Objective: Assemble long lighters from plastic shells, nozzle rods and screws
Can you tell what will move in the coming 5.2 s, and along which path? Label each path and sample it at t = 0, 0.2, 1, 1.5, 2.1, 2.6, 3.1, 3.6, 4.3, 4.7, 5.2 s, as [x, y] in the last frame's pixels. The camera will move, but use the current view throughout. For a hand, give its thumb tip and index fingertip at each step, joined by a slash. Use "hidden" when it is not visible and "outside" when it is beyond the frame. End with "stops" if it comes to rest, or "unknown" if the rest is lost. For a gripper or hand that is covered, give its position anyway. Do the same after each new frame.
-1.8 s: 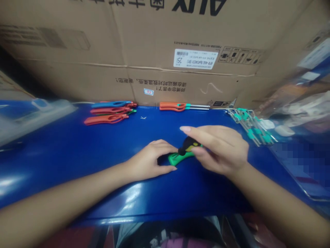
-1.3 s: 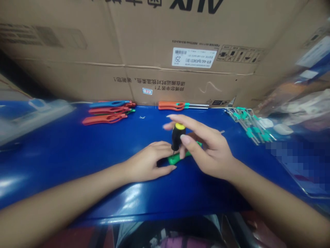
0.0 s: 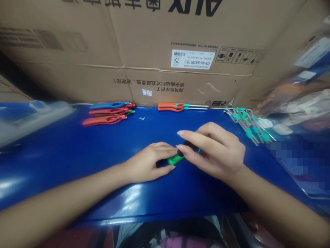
green long lighter: [178, 159] [179, 158] [180, 157] [178, 159] [178, 159] [177, 160] [184, 154] [178, 159] [175, 161] [178, 159] [185, 157]
black and yellow screwdriver: [186, 148] [177, 140] [179, 139] [180, 146] [178, 145] [182, 147] [182, 140] [176, 149] [180, 152] [185, 141] [189, 137]
right hand: [183, 147]/[175, 133] [187, 142]/[170, 123] [182, 140]/[169, 125] [178, 151]/[166, 135] [179, 150]/[168, 132] [178, 152]/[170, 136] [186, 139]/[172, 126] [182, 155]/[165, 143] [180, 155]/[171, 143] [180, 151]/[171, 134] [191, 140]/[174, 125]

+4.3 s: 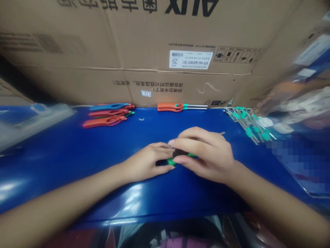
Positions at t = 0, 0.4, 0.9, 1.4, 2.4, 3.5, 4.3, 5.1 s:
green long lighter: [174, 161] [177, 159] [185, 157] [190, 158] [187, 158] [181, 133] [177, 112] [176, 113]
black and yellow screwdriver: [178, 152] [186, 143] [202, 139] [210, 143] [200, 142] [236, 112] [226, 115] [223, 114]
left hand: [175, 168]/[180, 163] [174, 168]/[177, 163] [176, 168]/[185, 158] [183, 169]/[188, 163] [183, 168]/[186, 163] [167, 134]/[170, 129] [168, 114]/[167, 112] [165, 114]/[165, 112]
right hand: [177, 156]/[168, 144] [177, 151]/[169, 135] [189, 141]/[171, 126] [197, 143]/[182, 131] [189, 151]/[182, 135] [226, 119]/[226, 114] [215, 116]/[217, 111] [216, 116]/[219, 112]

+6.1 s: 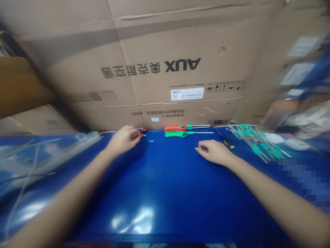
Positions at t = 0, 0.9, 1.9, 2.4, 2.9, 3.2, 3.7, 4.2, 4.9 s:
blue lighter shell half: [129, 132] [130, 132] [141, 132] [174, 167] [177, 161] stops
blue lighter shell half: [128, 131] [130, 131] [141, 130] [174, 165] [178, 159] [179, 158] [184, 154] [186, 177] [182, 174]
left hand: [141, 137]/[139, 138] [122, 136]/[125, 132] [136, 138]/[136, 133] [172, 172]/[178, 163] [171, 167]/[175, 156] [173, 167]/[175, 155] [171, 166]/[174, 154] [171, 165]/[174, 156] [171, 171]/[178, 165]
right hand: [198, 148]/[205, 152] [195, 149]/[204, 154] [196, 149]/[202, 153] [188, 175]/[188, 171] [190, 165]/[194, 164] [192, 166]/[196, 164] [197, 155]/[199, 157] [195, 171]/[198, 172] [193, 170]/[192, 168]

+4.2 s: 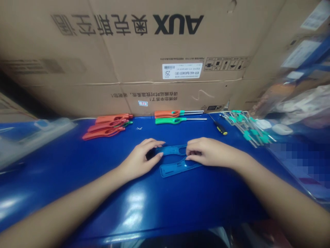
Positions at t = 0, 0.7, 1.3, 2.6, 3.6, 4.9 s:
blue lighter shell half: [172, 149] [172, 149] [172, 149] [176, 148] [165, 145] [163, 144]
blue lighter shell half: [178, 167] [175, 164] [175, 163] [178, 163] [167, 159] [169, 159]
metal nozzle rod with teal collar: hidden hidden hidden hidden [192, 146] [191, 153]
left hand: [162, 154]/[166, 145] [162, 162]/[170, 155] [162, 161]/[169, 153] [167, 173]/[173, 156] [159, 152]/[161, 146] [159, 154]/[162, 146]
right hand: [188, 159]/[191, 161] [186, 158]/[185, 157] [186, 157]/[184, 157] [233, 123]/[236, 125] [185, 148]/[186, 146] [191, 156]/[183, 154]

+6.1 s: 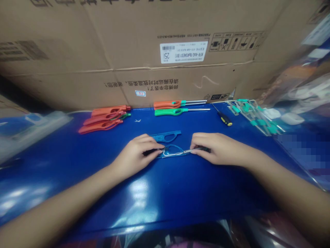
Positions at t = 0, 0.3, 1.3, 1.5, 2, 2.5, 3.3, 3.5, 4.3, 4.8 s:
blue lighter shell half: [170, 153] [171, 153] [174, 156] stops
metal nozzle rod with teal collar: [198, 149] [199, 150] [200, 154] [198, 155] [199, 154] [196, 159] [195, 160] [195, 161] [195, 161] [196, 158]
left hand: [162, 151]/[167, 147] [162, 151]/[168, 148] [166, 155]/[171, 151] [165, 155]/[171, 151] [166, 156]/[171, 151] [165, 157]/[172, 154] [169, 155]/[173, 153] [169, 155]/[174, 153] [166, 160]/[170, 158] [162, 162]/[172, 154]
right hand: [194, 152]/[194, 153] [194, 152]/[195, 155] [189, 155]/[185, 153] [185, 156]/[182, 158] [186, 154]/[186, 155] [189, 161]/[184, 163] [185, 162]/[179, 163] [185, 161]/[179, 163] [186, 162]/[180, 164] [185, 160]/[177, 158]

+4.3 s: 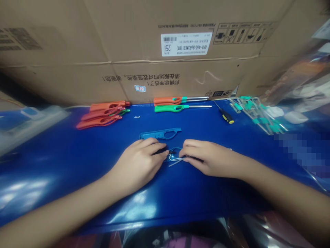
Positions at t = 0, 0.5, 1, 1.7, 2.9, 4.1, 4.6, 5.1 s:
metal nozzle rod with teal collar: [195, 158] [196, 156] [198, 155] [203, 149] [198, 151] [196, 151] [197, 152] [205, 149]
left hand: [166, 158]/[169, 156] [162, 159]/[172, 152] [166, 157]/[171, 153] [166, 160]/[172, 141] [163, 160]/[176, 157] [164, 161]/[176, 158] [164, 160]/[176, 158] [164, 161]/[176, 151]
right hand: [186, 160]/[180, 161] [184, 158]/[177, 155] [184, 160]/[171, 150] [181, 166]/[169, 151] [189, 158]/[190, 157] [187, 154]/[184, 157] [188, 156]/[183, 159] [199, 151]/[195, 153]

